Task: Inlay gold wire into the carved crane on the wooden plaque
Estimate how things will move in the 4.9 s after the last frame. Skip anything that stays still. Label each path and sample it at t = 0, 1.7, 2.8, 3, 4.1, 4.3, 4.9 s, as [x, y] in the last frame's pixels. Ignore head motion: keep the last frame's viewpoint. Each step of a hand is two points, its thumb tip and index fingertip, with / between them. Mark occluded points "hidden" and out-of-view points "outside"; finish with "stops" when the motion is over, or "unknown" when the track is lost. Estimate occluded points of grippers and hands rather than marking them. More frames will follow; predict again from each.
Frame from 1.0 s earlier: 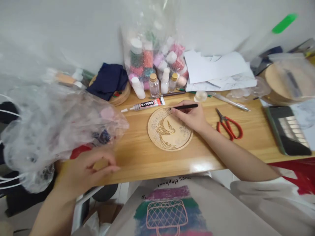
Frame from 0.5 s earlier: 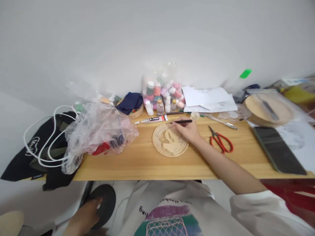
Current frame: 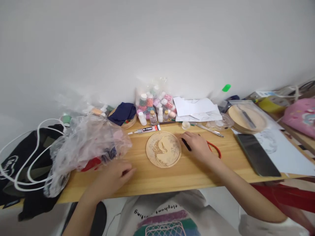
long gold wire: hidden [195, 101] [170, 186] [165, 189] [165, 177] [163, 175] [162, 174]
right hand: [183, 142]/[178, 140] [196, 126]/[200, 127] [183, 188]/[181, 188] [181, 201]/[177, 200] [169, 171]/[165, 171] [168, 172]/[165, 171] [166, 172]/[163, 172]

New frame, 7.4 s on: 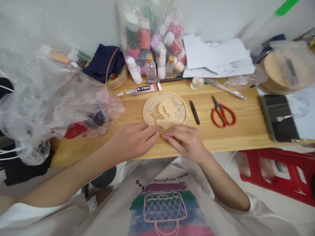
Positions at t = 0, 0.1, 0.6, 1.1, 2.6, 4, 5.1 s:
black tweezers: [194, 112] [194, 112] [194, 112] [194, 112] [181, 98] [189, 125] [180, 134]
long gold wire: [107, 84] [107, 80] [49, 85] [58, 85] [91, 72] [102, 82] [101, 106]
left hand: [155, 135]/[153, 139] [152, 134]/[152, 137] [146, 136]/[146, 142] [141, 114]/[143, 122] [148, 127]/[151, 131] [151, 127]/[154, 132] [154, 133]/[157, 136]
right hand: [165, 136]/[163, 138] [164, 136]/[162, 138] [158, 139]/[159, 143] [196, 112]/[196, 110] [179, 97]/[175, 95] [180, 123]/[173, 120] [168, 132]/[168, 129]

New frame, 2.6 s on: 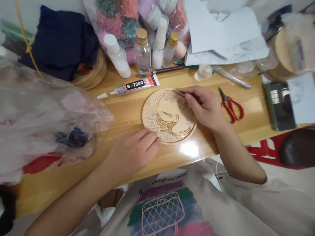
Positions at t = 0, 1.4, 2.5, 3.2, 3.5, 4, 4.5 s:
black tweezers: [188, 96] [215, 140] [195, 144] [192, 143] stops
long gold wire: [35, 67] [66, 84] [75, 122] [75, 129] [45, 123] [108, 169] hidden
left hand: [155, 143]/[156, 142] [155, 136]/[157, 140] [158, 143]/[162, 145] [162, 140]/[162, 149] [163, 140]/[164, 149] [164, 140]/[164, 148] [160, 139]/[162, 142]
right hand: [187, 95]/[179, 92] [199, 135]/[189, 132] [179, 142]/[178, 139] stops

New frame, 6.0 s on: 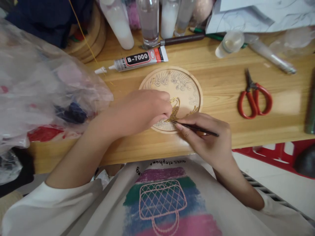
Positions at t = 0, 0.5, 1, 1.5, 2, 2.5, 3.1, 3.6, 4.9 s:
black tweezers: [196, 128] [196, 126] [200, 127] [200, 127] [200, 127] [199, 127] [224, 104] [212, 102] [212, 102]
long gold wire: [91, 51] [95, 51] [95, 54] [95, 54] [93, 58] [94, 59] [91, 55] [81, 41] [54, 0]
right hand: [178, 127]/[178, 127] [177, 126]/[177, 126] [179, 127]/[180, 125] [180, 126]/[180, 125] [180, 125]/[180, 124] [179, 126]/[180, 124] [223, 103]/[212, 94] [176, 129]/[171, 125] [189, 122]/[188, 116]

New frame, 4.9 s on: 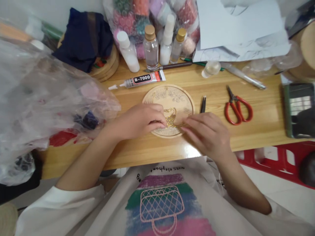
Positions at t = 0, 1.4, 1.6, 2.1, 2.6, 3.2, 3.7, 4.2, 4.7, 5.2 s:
long gold wire: [95, 49] [90, 63] [85, 62] [85, 58] hidden hidden hidden hidden hidden hidden
red-handled scissors: [237, 106] [263, 102] [236, 117] [249, 112] [224, 107] [236, 109] [232, 112] [234, 113] [221, 116] [205, 120]
right hand: [184, 126]/[183, 122] [268, 107]/[270, 104] [255, 108]/[240, 113] [228, 125]/[244, 121] [219, 110]/[228, 103] [233, 103]/[220, 110] [260, 106]/[225, 115] [275, 111]/[226, 114] unknown

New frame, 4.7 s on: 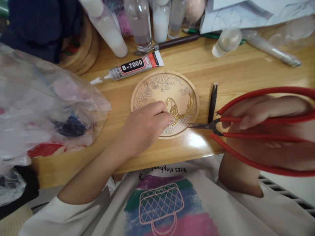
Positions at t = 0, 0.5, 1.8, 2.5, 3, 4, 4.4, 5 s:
red-handled scissors: [250, 118] [229, 129] [232, 124] [231, 125] [225, 126] [214, 130] [212, 125] [209, 120]

